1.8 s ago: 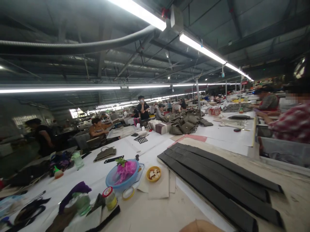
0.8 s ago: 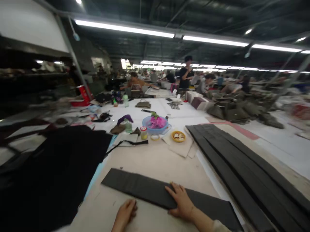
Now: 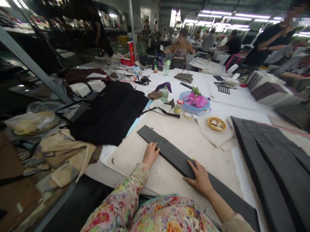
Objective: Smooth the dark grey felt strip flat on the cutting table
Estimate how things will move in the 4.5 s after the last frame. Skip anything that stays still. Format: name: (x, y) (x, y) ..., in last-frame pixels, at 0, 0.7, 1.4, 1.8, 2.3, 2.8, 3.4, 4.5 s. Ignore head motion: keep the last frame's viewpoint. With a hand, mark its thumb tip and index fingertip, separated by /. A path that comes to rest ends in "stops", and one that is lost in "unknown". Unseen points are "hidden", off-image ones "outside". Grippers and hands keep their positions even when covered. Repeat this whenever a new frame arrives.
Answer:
left hand: (159, 149)/(159, 145) (160, 148)/(159, 145) (159, 145)/(157, 147) (158, 145)/(155, 142) (158, 142)/(157, 144) (158, 143)/(157, 144) (158, 140)/(157, 141) (156, 142)/(154, 143)

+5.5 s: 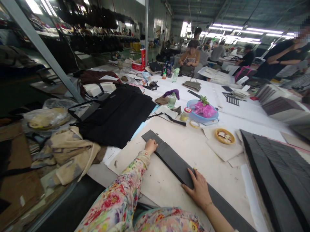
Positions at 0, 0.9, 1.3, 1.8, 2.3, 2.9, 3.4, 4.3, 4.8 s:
dark grey felt strip: (183, 171) (181, 170) (180, 170) (179, 169) (177, 169) stops
left hand: (157, 145)/(156, 146) (154, 144)/(153, 144) (154, 143)/(153, 144) (152, 141)/(150, 139) (151, 138)/(152, 139) (150, 139)/(149, 141) (151, 140)/(151, 142) (151, 140)/(148, 137) (149, 137)/(148, 139)
right hand: (185, 184)/(189, 170) (183, 183)/(187, 169) (182, 182)/(187, 168) (179, 179)/(184, 166) stops

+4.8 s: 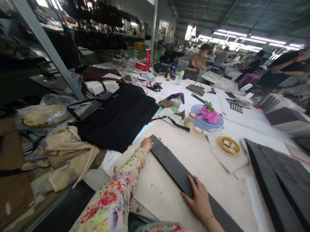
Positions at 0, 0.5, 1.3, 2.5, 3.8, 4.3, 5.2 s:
dark grey felt strip: (183, 177) (181, 176) (184, 178) (186, 180) (187, 181) (186, 180) (190, 181)
left hand: (153, 143)/(151, 144) (151, 142)/(148, 141) (150, 140)/(148, 140) (160, 149)/(159, 146) (160, 147)/(157, 146) (160, 145)/(158, 146) (178, 173)/(179, 168)
right hand: (185, 192)/(190, 177) (183, 191)/(188, 176) (183, 190)/(188, 174) (189, 190)/(192, 177) (190, 191)/(193, 178) (190, 191)/(193, 178) (198, 188)/(200, 180)

